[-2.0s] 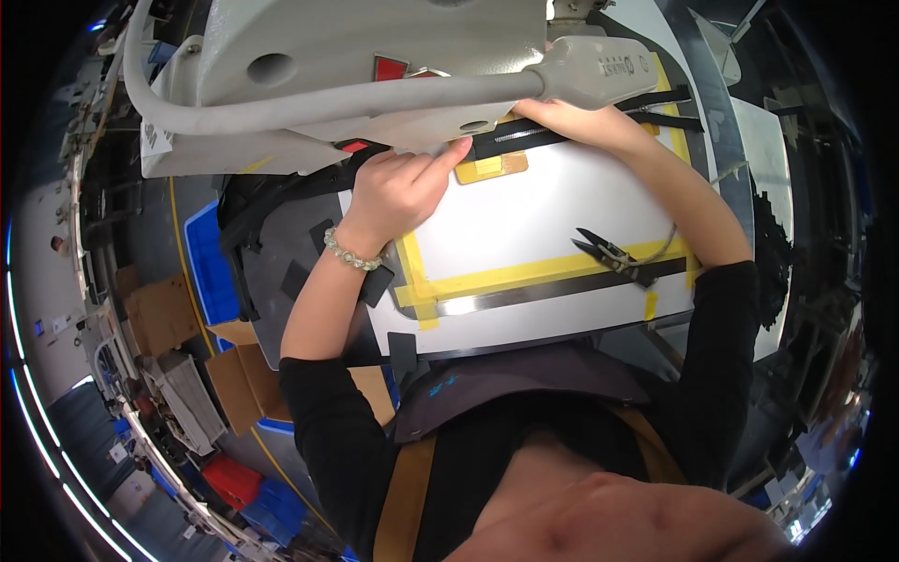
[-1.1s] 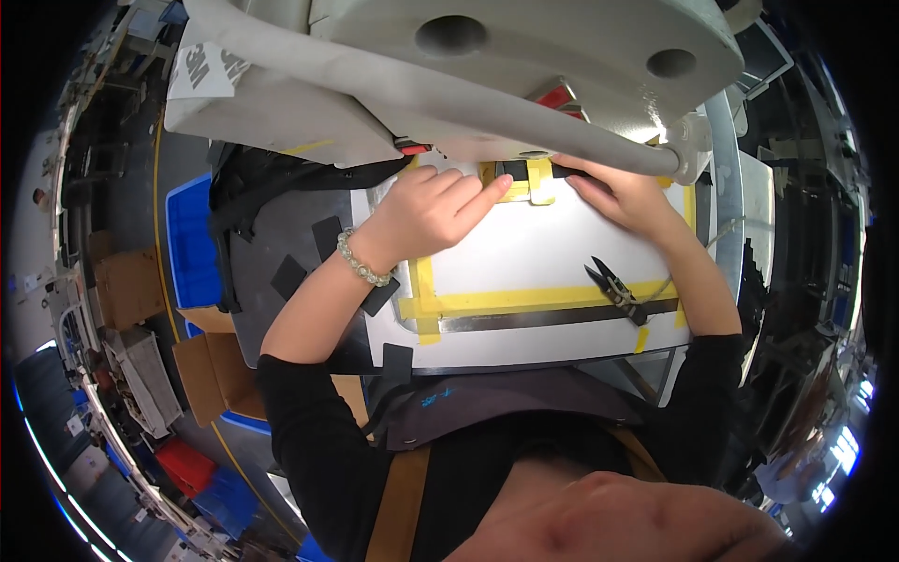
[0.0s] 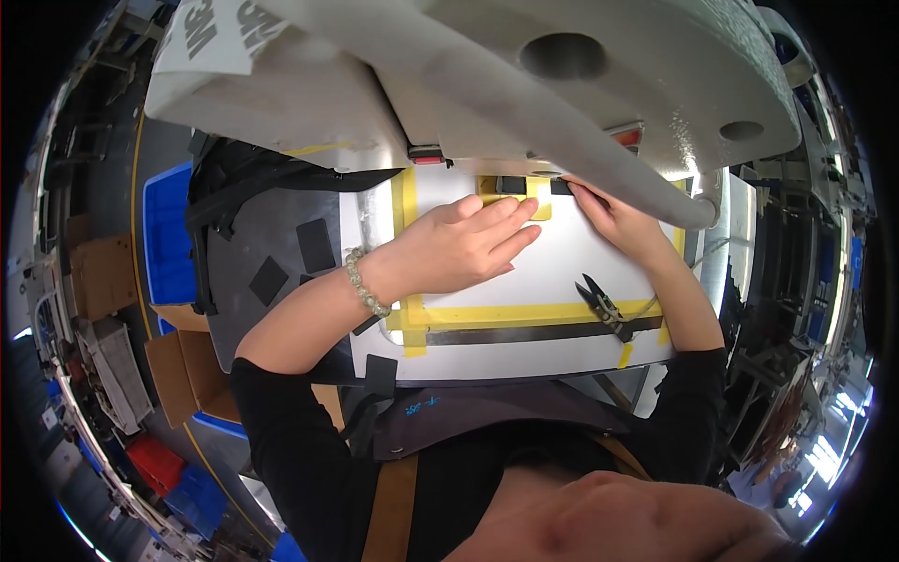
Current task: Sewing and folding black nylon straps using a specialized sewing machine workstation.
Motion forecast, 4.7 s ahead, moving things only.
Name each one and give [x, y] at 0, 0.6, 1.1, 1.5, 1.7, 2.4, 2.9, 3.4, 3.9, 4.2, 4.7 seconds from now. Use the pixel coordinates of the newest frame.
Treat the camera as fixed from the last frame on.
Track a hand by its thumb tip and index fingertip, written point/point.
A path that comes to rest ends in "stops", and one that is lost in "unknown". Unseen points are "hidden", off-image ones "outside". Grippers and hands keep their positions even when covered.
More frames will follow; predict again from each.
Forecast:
black nylon zipper strap: [563, 187] [569, 186] [570, 186] [570, 186] [569, 187] [570, 187] [571, 187] [572, 188] [581, 187] [593, 187] [599, 186]
right hand: [576, 193]/[565, 174] [582, 189]/[566, 176] [581, 188]/[564, 176] [584, 186]/[563, 177] [584, 184]/[564, 176] [586, 186]/[565, 175] [590, 185]/[572, 175] [592, 184]/[590, 169] [602, 181]/[627, 183] [632, 179]/[648, 177] [655, 181]/[668, 172]

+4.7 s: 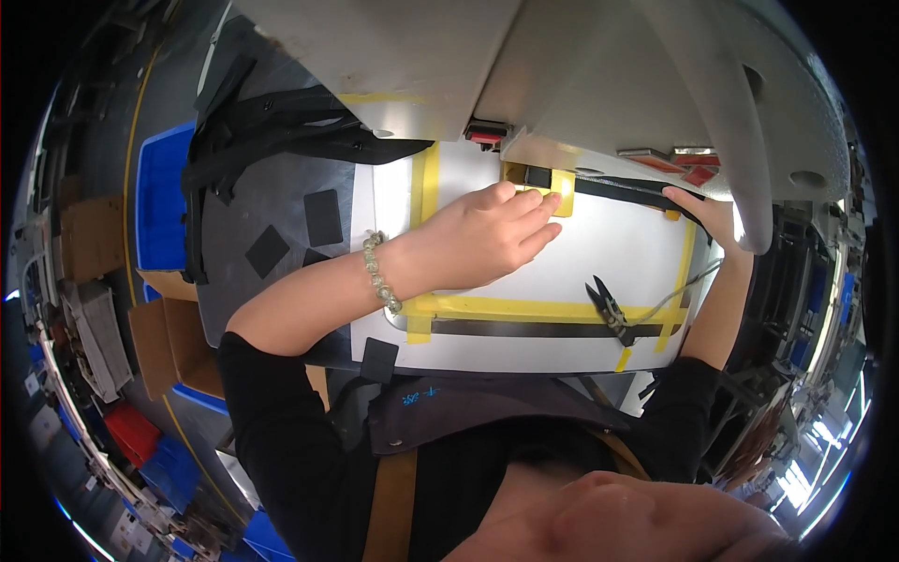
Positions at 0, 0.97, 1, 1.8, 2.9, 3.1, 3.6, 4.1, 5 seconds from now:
black nylon zipper strap: [611, 188] hidden hidden hidden [581, 190] [581, 190] [562, 187] [539, 184] hidden
left hand: [528, 241]/[545, 225] [519, 242]/[544, 224] [518, 240]/[544, 222] [514, 240]/[543, 222] [524, 242]/[541, 222] [524, 242]/[542, 222] [526, 243]/[544, 223] [489, 213]/[506, 175] [496, 212]/[532, 183]
right hand: [667, 191]/[681, 184] [580, 224]/[563, 190] [577, 225]/[561, 190] [564, 222]/[565, 199] [597, 199]/[596, 187] [597, 200]/[596, 190] [585, 211]/[575, 194] [575, 216]/[566, 197] [566, 216]/[564, 197]

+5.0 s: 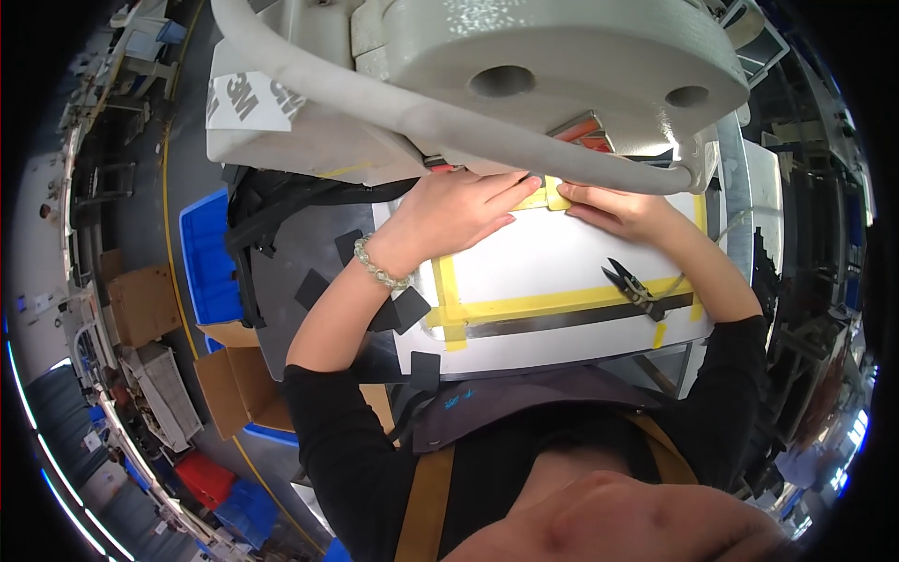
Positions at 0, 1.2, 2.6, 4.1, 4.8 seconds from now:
left hand: [507, 219]/[532, 185] [501, 210]/[531, 184] [508, 218]/[528, 184] [501, 213]/[493, 188] [512, 216]/[514, 183]

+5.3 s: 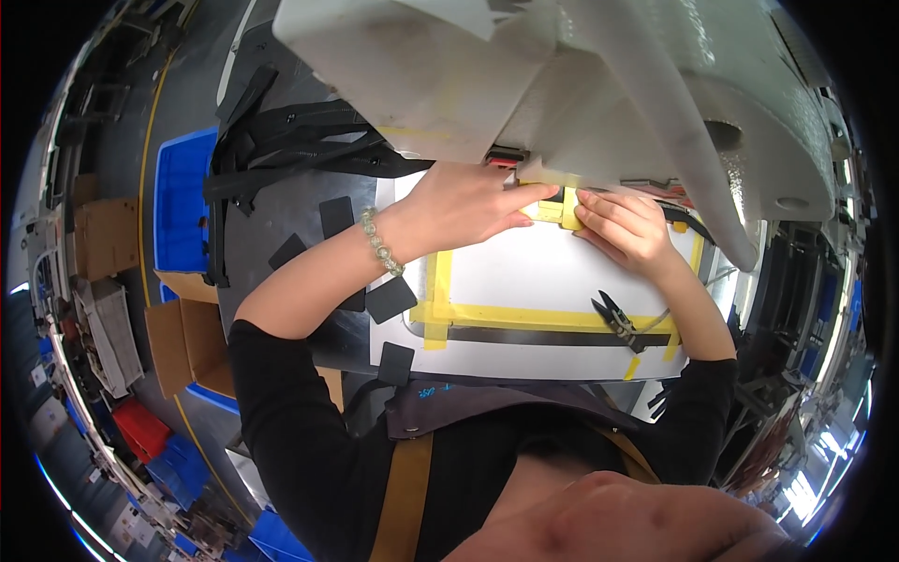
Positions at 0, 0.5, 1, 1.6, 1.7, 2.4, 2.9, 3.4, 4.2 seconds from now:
black nylon zipper strap: [590, 194] [634, 193] [630, 191] [606, 184] [607, 184] [601, 186] [596, 185] [609, 186] [607, 186]
yellow taped jig flap: [570, 207] [567, 208] [584, 212] [595, 207] [596, 205] [578, 212] stops
left hand: [524, 226]/[544, 191] [528, 219]/[560, 184] [525, 217]/[547, 178] [518, 213]/[547, 177] [518, 213]/[547, 177] [514, 212]/[524, 179] [511, 211]/[518, 187] [516, 211]/[526, 187] [519, 214]/[535, 186]
right hand: [585, 231]/[586, 208] [583, 226]/[583, 206] [589, 214]/[593, 200] [598, 201]/[601, 186] [599, 200]/[601, 185] [581, 212]/[582, 197] [575, 229]/[592, 202] [590, 213]/[591, 191] [583, 235]/[583, 194]

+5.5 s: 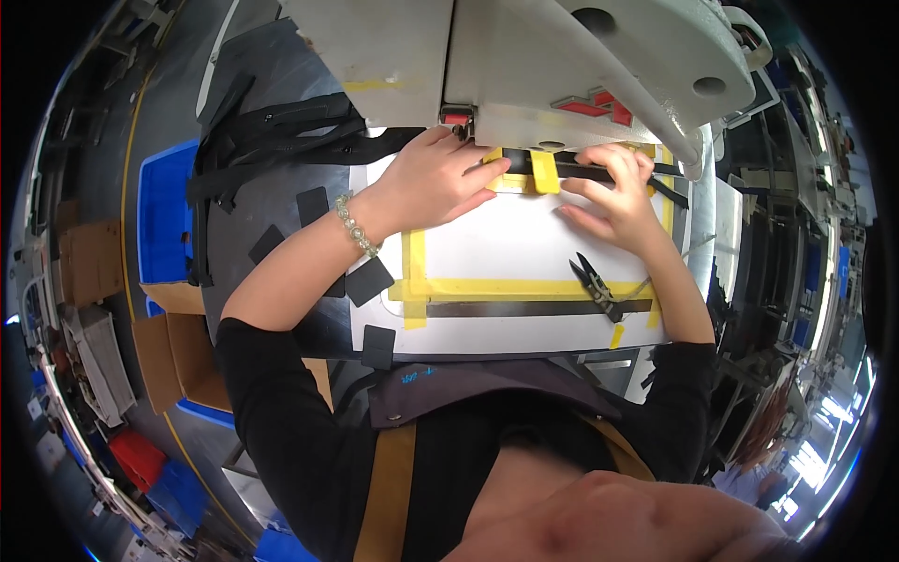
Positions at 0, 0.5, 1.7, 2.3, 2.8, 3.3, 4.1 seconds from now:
black thread snips: [596, 287] [585, 299] [568, 177] [570, 177] [569, 177] [573, 173] [565, 172]
yellow taped jig flap: [545, 171] [545, 171] [553, 161] [559, 158] stops
left hand: [484, 193]/[500, 165] [486, 191]/[512, 183] [494, 198]/[539, 163] [495, 193]/[542, 157] stops
right hand: [565, 217]/[568, 192] [588, 317]/[604, 295] [560, 182]/[564, 165] [560, 181]/[566, 165] [556, 181]/[562, 163] stops

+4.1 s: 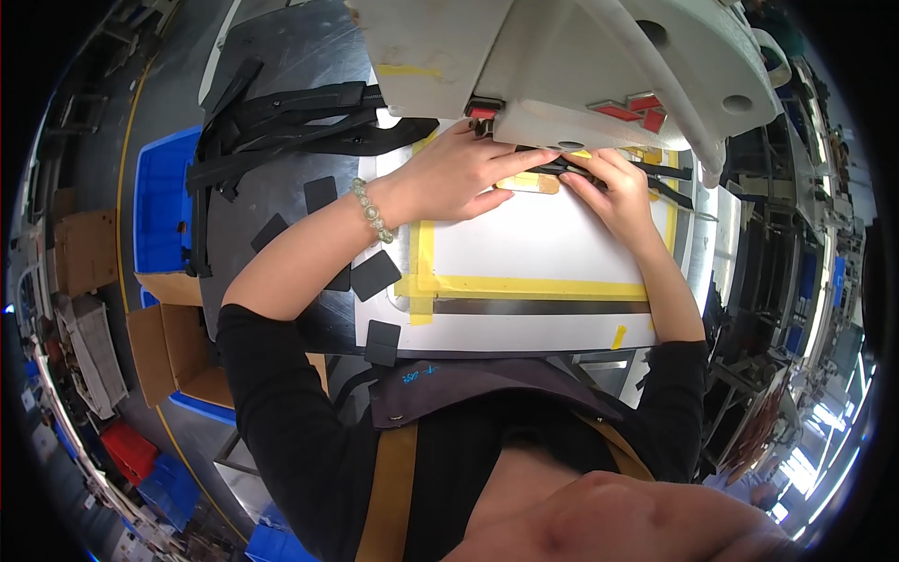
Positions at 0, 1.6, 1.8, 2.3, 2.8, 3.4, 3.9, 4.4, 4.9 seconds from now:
black thread snips: [577, 173] [579, 177] [580, 179] [592, 180] [609, 233] stops
black nylon zipper strap: [584, 162] [588, 166] [586, 166] [582, 168] [573, 165] [571, 172] stops
yellow taped jig flap: [577, 153] [572, 159] [576, 159] [565, 169] [565, 169] [555, 180] [552, 172] stops
left hand: [507, 190]/[554, 153] [505, 192]/[547, 158] [499, 194]/[537, 170] [502, 191]/[522, 169] [497, 194]/[523, 167] [488, 192]/[526, 182] [504, 197]/[535, 187] stops
right hand: [565, 178]/[571, 161] [559, 178]/[569, 164] [559, 177]/[569, 161] [574, 183]/[577, 161] [590, 210]/[583, 181] [576, 191]/[564, 171] [585, 187]/[573, 172] stops

